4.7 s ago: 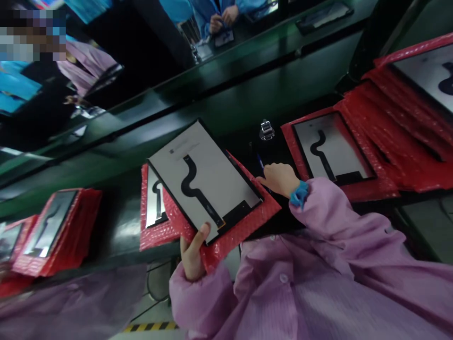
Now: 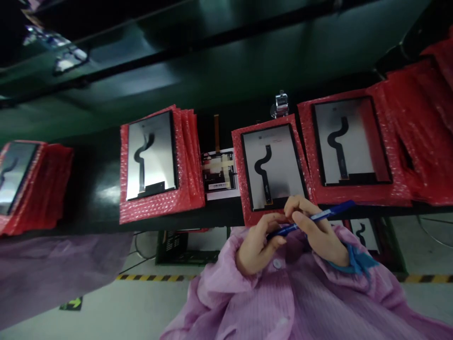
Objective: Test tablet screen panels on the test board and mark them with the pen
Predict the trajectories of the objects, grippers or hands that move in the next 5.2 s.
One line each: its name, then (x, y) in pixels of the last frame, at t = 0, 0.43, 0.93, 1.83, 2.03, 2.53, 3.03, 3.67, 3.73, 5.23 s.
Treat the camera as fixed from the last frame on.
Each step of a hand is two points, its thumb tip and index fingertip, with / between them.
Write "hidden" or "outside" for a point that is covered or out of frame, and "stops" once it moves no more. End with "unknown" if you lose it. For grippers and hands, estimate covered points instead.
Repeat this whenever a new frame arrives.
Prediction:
blue pen: (313, 218) (319, 206) (308, 150) (304, 146) stops
orange test ribbon cable: (217, 132) (217, 132) (217, 132) (213, 135) (199, 124) (224, 133) (243, 160) stops
left hand: (286, 239)/(287, 221) (292, 235)/(287, 199) (239, 188)/(244, 181) (221, 134)/(210, 122) (208, 122)/(207, 118) (225, 132)/(230, 140) (241, 156)/(239, 166) (241, 161)/(241, 171) stops
right hand: (292, 209)/(288, 221) (283, 204)/(275, 207) (284, 134)/(293, 118) (263, 178)/(258, 149) (263, 174)/(252, 151) (263, 145)/(251, 166) (249, 165)/(250, 169) (247, 165)/(249, 169) stops

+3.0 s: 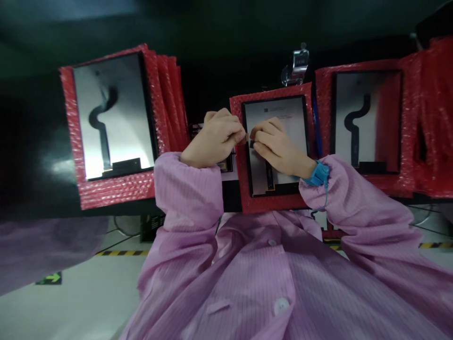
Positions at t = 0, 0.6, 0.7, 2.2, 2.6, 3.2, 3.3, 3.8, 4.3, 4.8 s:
orange test ribbon cable: (245, 137) (246, 140) (246, 140) (245, 139) (244, 140) (243, 142) (244, 141) (221, 132) stops
left hand: (243, 131)/(238, 145) (242, 139)/(240, 151) (242, 139)/(240, 150) (242, 138)/(239, 150) (242, 141)/(240, 151) (247, 144)/(241, 151) (248, 142)/(241, 148) (225, 169)/(225, 160) (232, 169)/(229, 153) (227, 167)/(227, 154)
right hand: (253, 144)/(252, 150) (249, 144)/(250, 149) (250, 144)/(250, 149) (248, 142)/(246, 148) (247, 143)/(245, 148) (242, 150)/(244, 151) (242, 149)/(245, 148) (309, 177)/(311, 163) (304, 188)/(309, 170) (303, 189)/(310, 169)

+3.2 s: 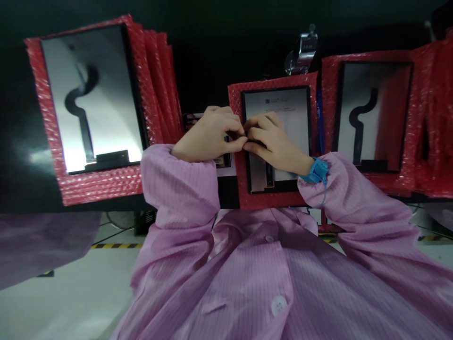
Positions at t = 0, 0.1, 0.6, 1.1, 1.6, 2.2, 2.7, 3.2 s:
tablet screen panel with black flex cable: (277, 140) (277, 140) (279, 142) (277, 143) (276, 144) (276, 145) (286, 141) (214, 146)
orange test ribbon cable: (243, 135) (243, 135) (219, 123) (219, 123) (219, 123) (219, 123) hidden hidden
left hand: (247, 138)/(240, 146) (247, 135)/(240, 142) (223, 164)/(223, 154) (230, 164)/(227, 147) (224, 162)/(225, 148) (239, 174)/(244, 164) (236, 173)/(248, 178) (197, 145)/(197, 120)
right hand: (242, 144)/(244, 145) (241, 144)/(244, 142) (311, 174)/(313, 160) (305, 186)/(311, 167) (304, 187)/(312, 166) (299, 190)/(308, 166) (331, 259)/(315, 189) (232, 235)/(224, 175)

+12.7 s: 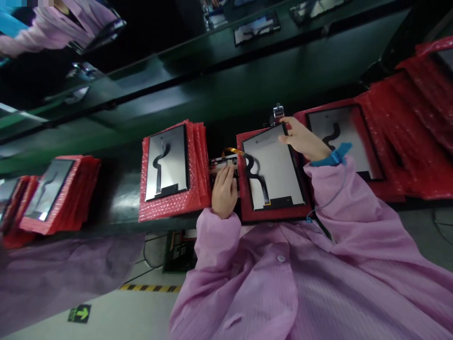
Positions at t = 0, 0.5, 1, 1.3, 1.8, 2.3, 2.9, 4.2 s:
orange test ribbon cable: (232, 151) (235, 152) (238, 153) (240, 160) (240, 162) (241, 162) (225, 140) hidden
left hand: (234, 179)/(236, 167) (242, 147)/(247, 146) (242, 157)/(241, 158) (238, 165)/(242, 162) (240, 165)/(241, 170) (240, 163)/(240, 170) (267, 199)/(258, 170) unknown
right hand: (280, 140)/(277, 124) (248, 165)/(250, 150) (246, 164)/(242, 157) (243, 164)/(249, 171) (246, 168)/(249, 171) (244, 167)/(249, 171) (288, 125)/(289, 125) (265, 137)/(260, 139)

